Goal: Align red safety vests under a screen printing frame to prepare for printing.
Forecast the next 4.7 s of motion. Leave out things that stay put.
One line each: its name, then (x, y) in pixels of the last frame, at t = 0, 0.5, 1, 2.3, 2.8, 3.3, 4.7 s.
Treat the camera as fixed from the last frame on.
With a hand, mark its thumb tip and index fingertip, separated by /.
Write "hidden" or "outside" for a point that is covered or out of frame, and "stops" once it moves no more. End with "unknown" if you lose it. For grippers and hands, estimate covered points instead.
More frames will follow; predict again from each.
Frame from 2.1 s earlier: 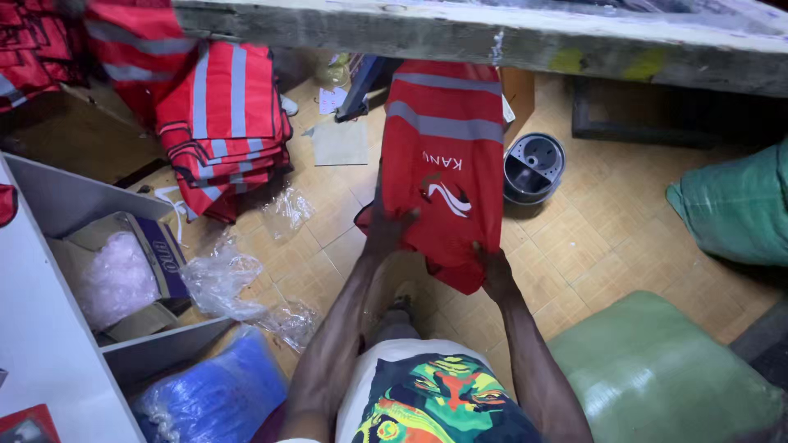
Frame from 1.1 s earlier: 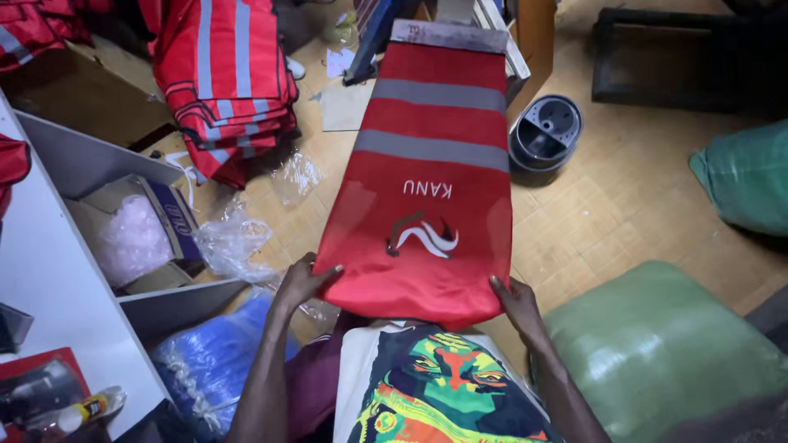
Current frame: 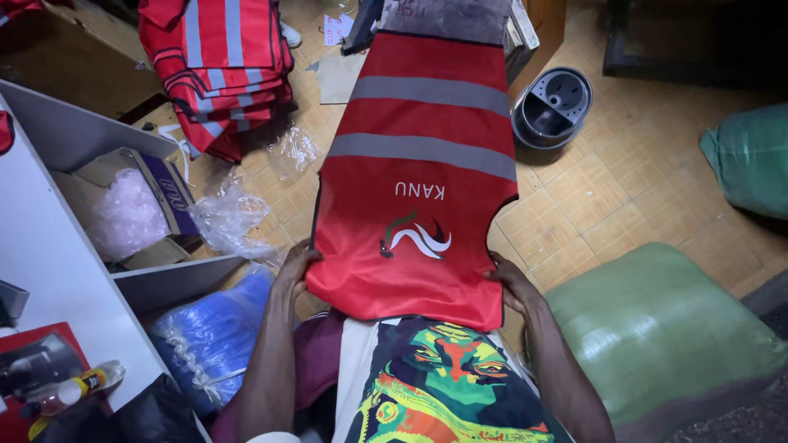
red KANU safety vest: (420, 180) (437, 194) (508, 231) (690, 358) outside outside (703, 344)
left hand: (331, 254)/(323, 237) (326, 253)/(328, 228) (451, 208)/(459, 164) (660, 296)/(645, 271) outside/(781, 291) outside (630, 337)/(637, 337)
right hand: (479, 275)/(477, 249) (536, 260)/(537, 253) (633, 306)/(639, 297) outside outside outside (613, 374)/(617, 369)

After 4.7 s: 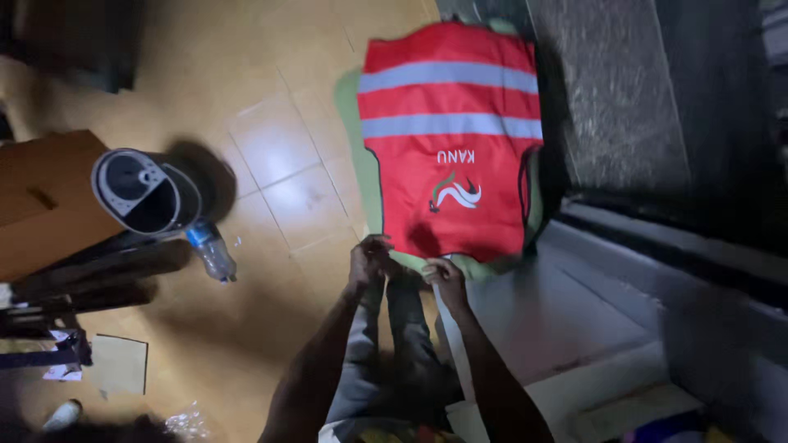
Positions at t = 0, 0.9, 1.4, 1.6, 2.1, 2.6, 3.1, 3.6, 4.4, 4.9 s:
left hand: (389, 247)/(389, 240) (219, 408)/(230, 395) outside outside outside outside outside outside outside outside
right hand: (430, 270)/(428, 259) (315, 329)/(321, 330) (131, 417)/(138, 415) (72, 438)/(82, 434) outside outside outside (135, 412)/(141, 389) outside outside

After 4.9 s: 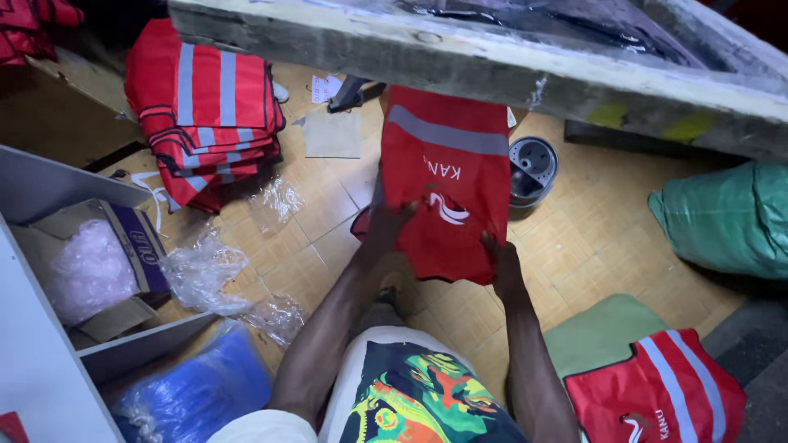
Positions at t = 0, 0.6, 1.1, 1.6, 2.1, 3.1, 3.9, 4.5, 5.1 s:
red KANU safety vest: (443, 176) (436, 184) (422, 218) (418, 223) (421, 221) (436, 249) (558, 321) (649, 414) outside
left hand: (422, 196)/(382, 161) (366, 230)/(359, 240) (327, 285)/(306, 289) (337, 299)/(329, 298) (332, 292)/(333, 283) (322, 296)/(310, 316) (554, 245)/(536, 225) (640, 330)/(625, 315) (762, 371)/(747, 353)
right hand: (475, 226)/(475, 236) (490, 250)/(491, 268) (502, 315)/(498, 340) (475, 323)/(474, 318) (479, 313)/(477, 297) (522, 316)/(521, 309) (653, 421)/(650, 418) outside outside

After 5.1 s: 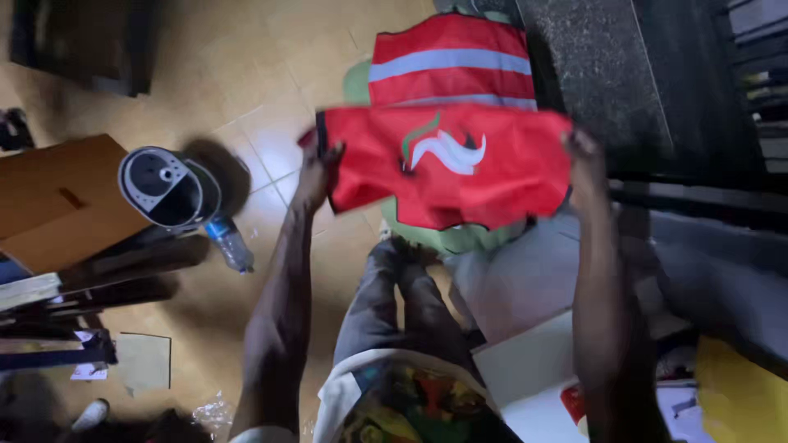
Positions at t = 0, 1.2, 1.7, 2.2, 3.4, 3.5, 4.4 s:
red KANU safety vest: (446, 160) (459, 132) (453, 137) (440, 125) stops
left hand: (345, 142)/(334, 128) (408, 195)/(401, 199) (385, 184)/(382, 184) (392, 206)/(396, 199) (222, 385)/(226, 374) (192, 417)/(195, 405) outside
right hand: (554, 132)/(553, 133) (519, 176)/(526, 178) (498, 203)/(514, 203) (475, 203)/(477, 198) (300, 327)/(297, 322) (256, 357)/(254, 353) outside

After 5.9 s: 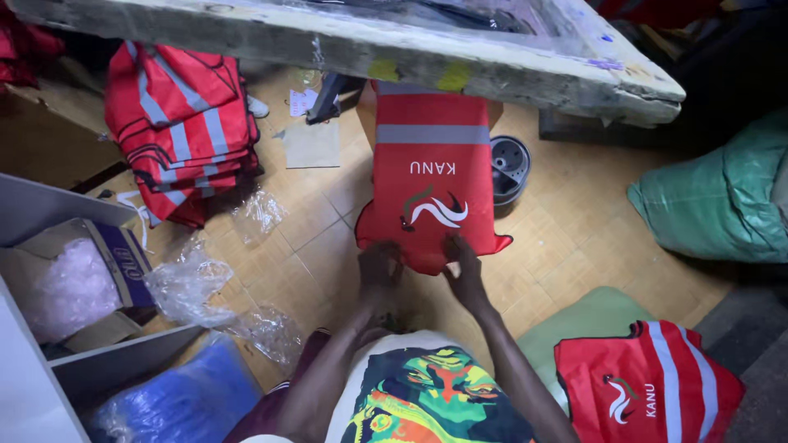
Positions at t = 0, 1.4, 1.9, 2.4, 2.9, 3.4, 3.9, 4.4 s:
red KANU safety vest: (432, 172) (429, 181) (406, 173) (398, 193) (399, 222) (399, 242) stops
left hand: (400, 258)/(400, 250) (393, 233)/(377, 241) (361, 195)/(356, 200) (327, 232)/(322, 237) (318, 299)/(293, 313) (310, 334)/(298, 350) (328, 332)/(317, 336) (318, 335)/(317, 330)
right hand: (442, 261)/(449, 237) (473, 234)/(485, 244) (442, 199)/(447, 205) (466, 237)/(474, 250) (476, 309)/(483, 316) (468, 331)/(475, 335) (463, 333)/(467, 331) (468, 327)/(461, 314)

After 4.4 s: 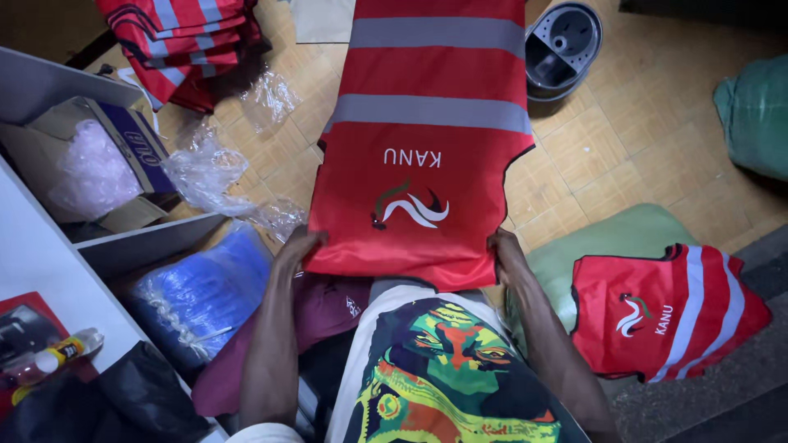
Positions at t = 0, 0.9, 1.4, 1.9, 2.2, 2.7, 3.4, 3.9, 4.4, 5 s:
red KANU safety vest: (415, 150) (402, 183) (448, 229) (639, 309) (715, 351) outside (696, 341) (676, 324) (674, 324) (665, 321)
left hand: (326, 242)/(325, 236) (314, 259)/(313, 262) (273, 260)/(277, 232) (593, 175)/(591, 146) outside/(778, 230) outside (693, 276)/(685, 272) (644, 264)/(640, 258) (651, 274)/(648, 263) (614, 271)/(616, 255)
right hand: (487, 245)/(482, 230) (466, 263)/(469, 253) (578, 299)/(591, 261) (754, 390)/(756, 373) (746, 434)/(744, 425) outside (659, 389)/(643, 388) (656, 380)/(646, 380) (634, 379)/(625, 379) (623, 380)/(613, 380)

